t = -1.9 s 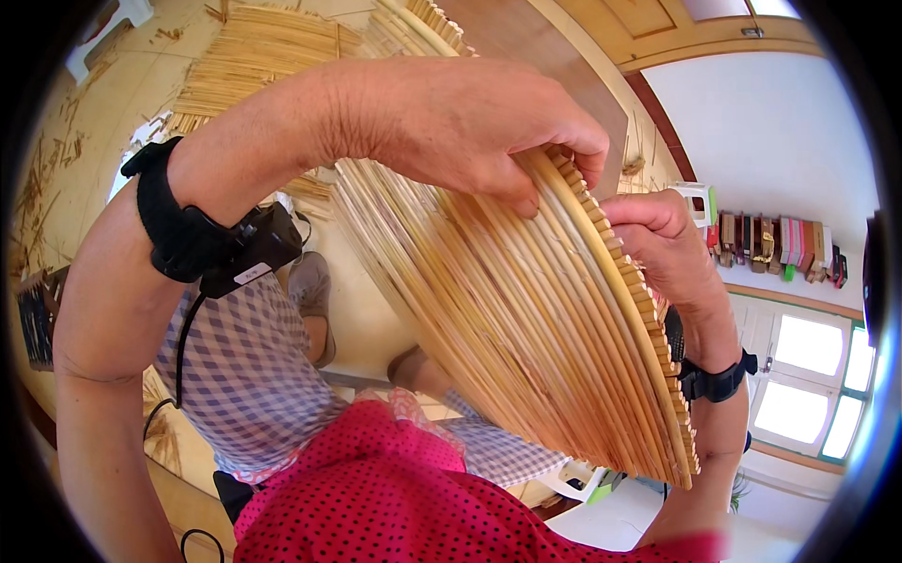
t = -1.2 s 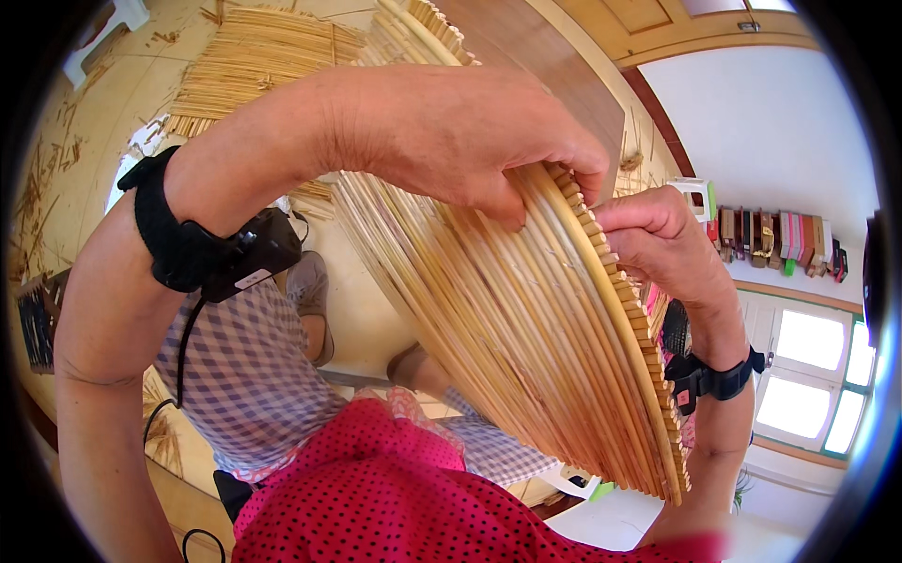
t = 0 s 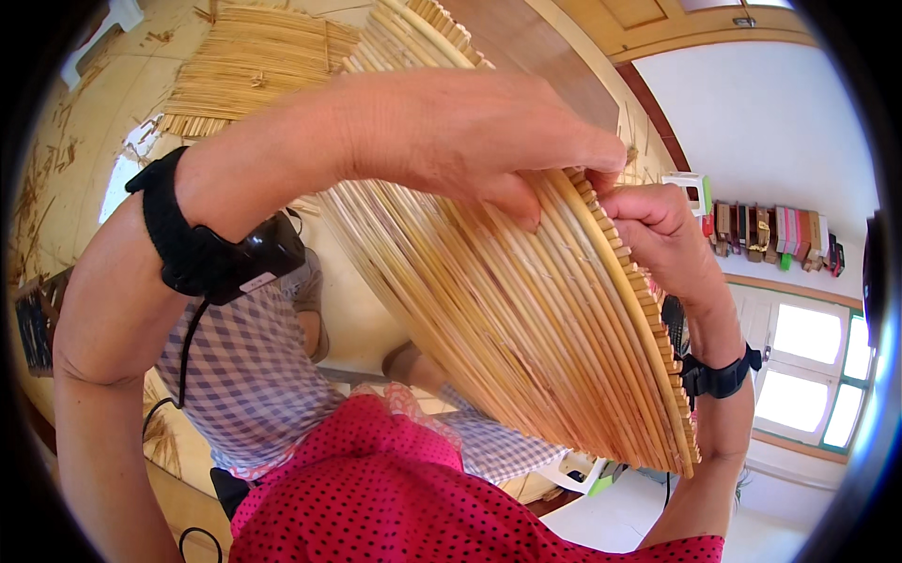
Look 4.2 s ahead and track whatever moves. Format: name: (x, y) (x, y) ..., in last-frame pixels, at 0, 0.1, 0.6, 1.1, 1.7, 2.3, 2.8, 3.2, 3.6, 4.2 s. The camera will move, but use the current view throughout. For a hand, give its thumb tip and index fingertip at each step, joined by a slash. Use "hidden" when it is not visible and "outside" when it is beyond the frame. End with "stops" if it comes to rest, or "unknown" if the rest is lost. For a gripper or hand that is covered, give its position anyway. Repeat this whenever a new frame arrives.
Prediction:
stitched reed mat: (490, 267) (490, 267) (490, 266) (492, 265) (493, 269) (493, 263) (494, 268) (499, 268) (497, 266) (514, 317)
left hand: (516, 206)/(577, 177) (510, 192)/(571, 165) (516, 207)/(563, 173) (519, 204)/(565, 174) (524, 206)/(570, 178) (525, 199)/(568, 169) (511, 208)/(561, 183) (519, 208)/(578, 179) (518, 210)/(575, 174) (509, 236)/(577, 193)
right hand: (597, 222)/(578, 223) (601, 219)/(579, 216) (603, 231)/(587, 227) (601, 225)/(590, 225) (600, 229)/(590, 225) (600, 228)/(588, 222) (589, 235)/(574, 220) (585, 283)/(595, 181) (596, 279)/(608, 148) (697, 375)/(634, 208)

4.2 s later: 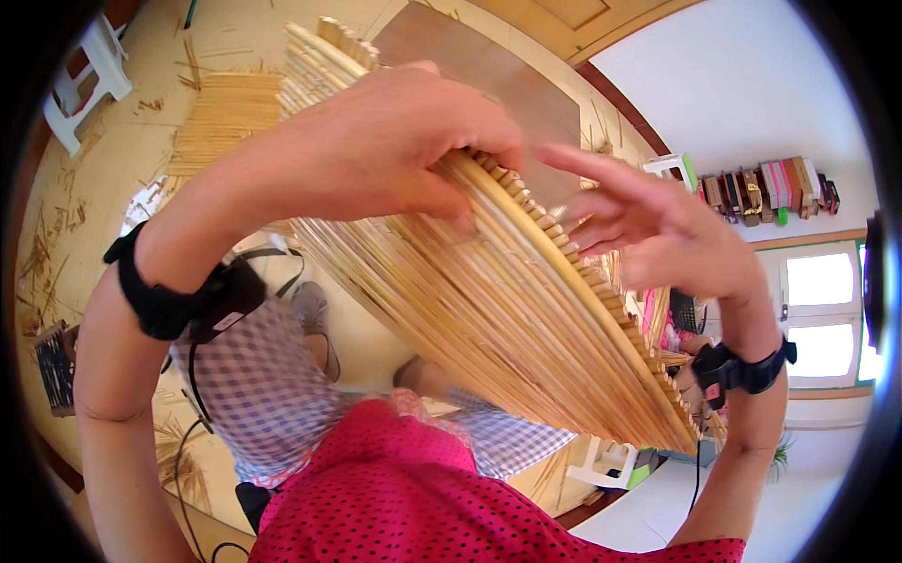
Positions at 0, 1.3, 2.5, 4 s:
stitched reed mat: (465, 274) (481, 346) (497, 300) (494, 301)
needle with white thread: hidden (415, 330) (418, 291) (408, 362)
left hand: (448, 212)/(492, 168) (404, 460)/(455, 438) (435, 407)/(471, 387) (419, 399)/(450, 378)
right hand: (621, 275)/(551, 170) (483, 463)/(461, 447) (441, 379)/(450, 356) (559, 372)/(549, 363)

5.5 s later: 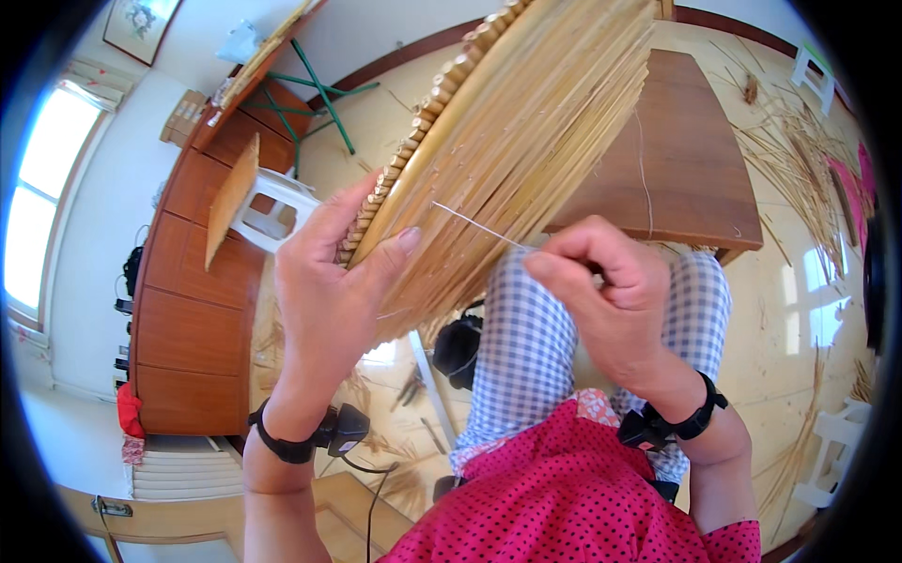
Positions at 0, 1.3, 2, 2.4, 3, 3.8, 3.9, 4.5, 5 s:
stitched reed mat: (500, 148) (489, 139) (602, 211) (564, 308) (560, 306) (558, 307) (553, 305) (552, 306) (549, 299)
needle with white thread: (514, 243) (436, 186) hidden hidden hidden hidden hidden hidden hidden
left hand: (414, 239)/(390, 184) (405, 216)/(394, 172) (481, 362)/(498, 310) (528, 434)/(552, 417) (532, 432)/(552, 416) (534, 428)/(554, 415) (532, 427)/(555, 415) (530, 431)/(546, 414) (501, 414)/(522, 398)
right hand: (539, 264)/(549, 268) (459, 229)/(439, 200) (544, 347)/(531, 334) (596, 432)/(588, 414) (621, 447)/(608, 431) (623, 434)/(609, 426) (620, 428)/(609, 418) (612, 437)/(599, 429) (599, 426)/(587, 413)

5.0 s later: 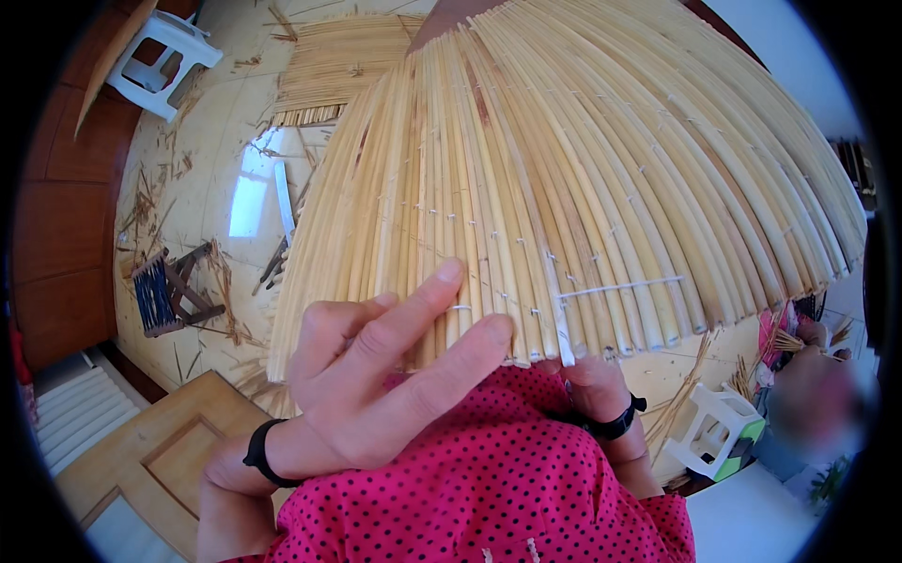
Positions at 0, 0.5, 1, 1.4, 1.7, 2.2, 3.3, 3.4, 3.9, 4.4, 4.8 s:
stitched reed mat: (543, 176) (379, 22) (364, 12) (356, 12) (435, 19) (501, 193) (480, 194) (482, 195) (486, 197) (472, 201) (478, 201)
needle with white thread: hidden (385, 159) (302, 98) (298, 92) (374, 151) hidden hidden hidden hidden hidden hidden
left hand: (430, 340)/(482, 326) (260, 201)/(206, 113) (236, 181)/(183, 103) (235, 180)/(182, 105) (306, 244)/(262, 140) (414, 389)/(453, 373) (424, 394)/(449, 373) (423, 394)/(450, 373) (428, 395)/(456, 377) stops
right hand: (534, 356)/(517, 335) (432, 219)/(397, 172) (353, 158)/(323, 108) (353, 151)/(323, 106) (423, 193)/(394, 177) (524, 375)/(516, 332) (524, 371)/(517, 334) (522, 369)/(516, 332) (519, 361)/(512, 327) stops

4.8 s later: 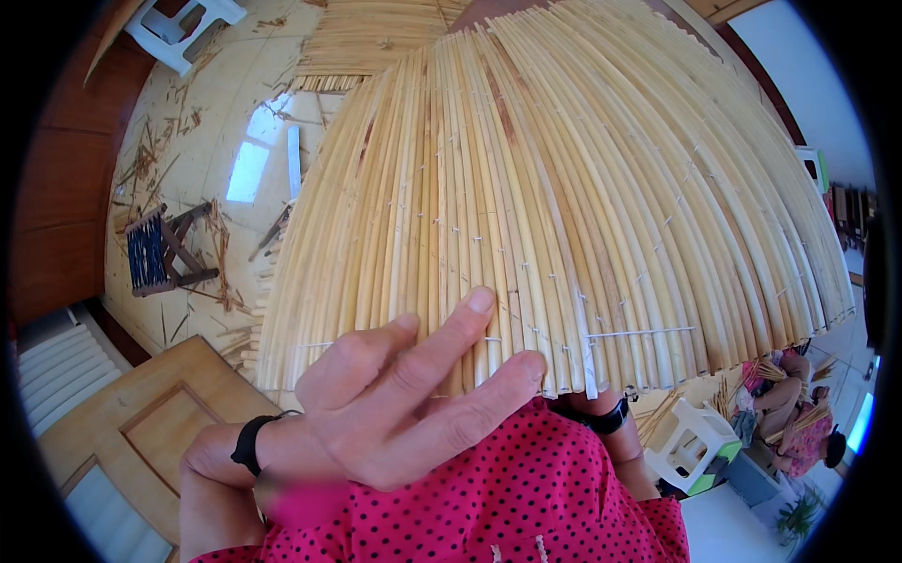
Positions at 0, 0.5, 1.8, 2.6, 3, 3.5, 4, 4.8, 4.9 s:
stitched reed mat: (543, 190) (537, 188) (513, 196) (501, 139) (500, 140) (497, 134) (508, 132) (498, 134) (499, 135)
needle with white thread: hidden hidden hidden hidden (502, 272) (553, 294) (772, 197) (527, 268) (524, 259)
left hand: (467, 385)/(507, 366) (468, 390)/(507, 368) (495, 385)/(550, 366) (467, 316)/(472, 318) (478, 289)/(483, 311) (480, 287)/(480, 308) (487, 286)/(485, 302) (478, 289)/(481, 298) (479, 289)/(481, 300)
right hand: (533, 352)/(529, 320) (535, 352)/(530, 321) (562, 361)/(562, 335) (548, 275)/(549, 261) (513, 287)/(520, 277) (616, 271)/(610, 269) unknown

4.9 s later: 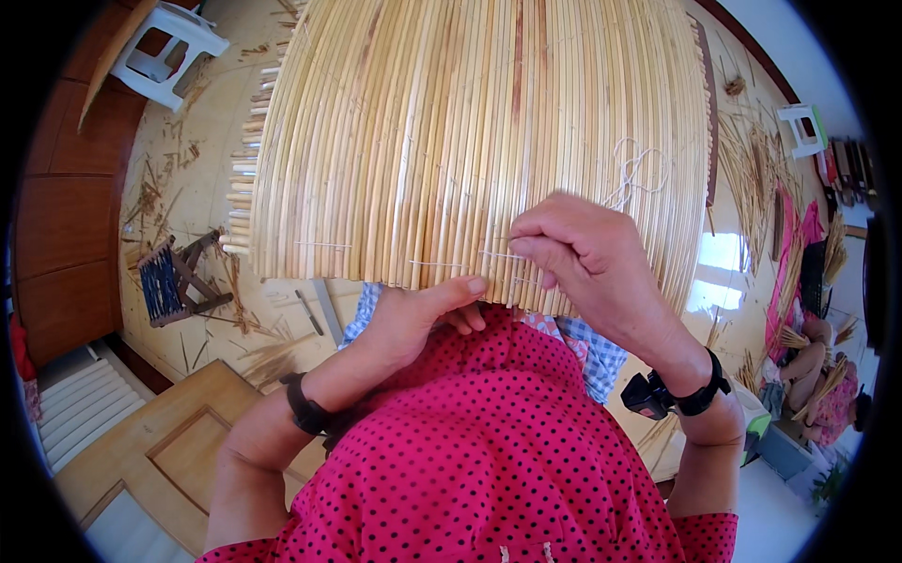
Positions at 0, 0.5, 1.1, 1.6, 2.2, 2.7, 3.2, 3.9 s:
needle with white thread: (510, 246) (506, 247) (501, 247) (488, 219) (532, 235) (496, 252) (494, 253) (484, 255)
right hand: (522, 251)/(528, 247) (520, 265)/(532, 262) (515, 261)/(525, 252) (499, 223)/(506, 228) (547, 244)/(561, 247) (500, 276)/(525, 279) (509, 277)/(519, 274) (512, 282)/(517, 281)

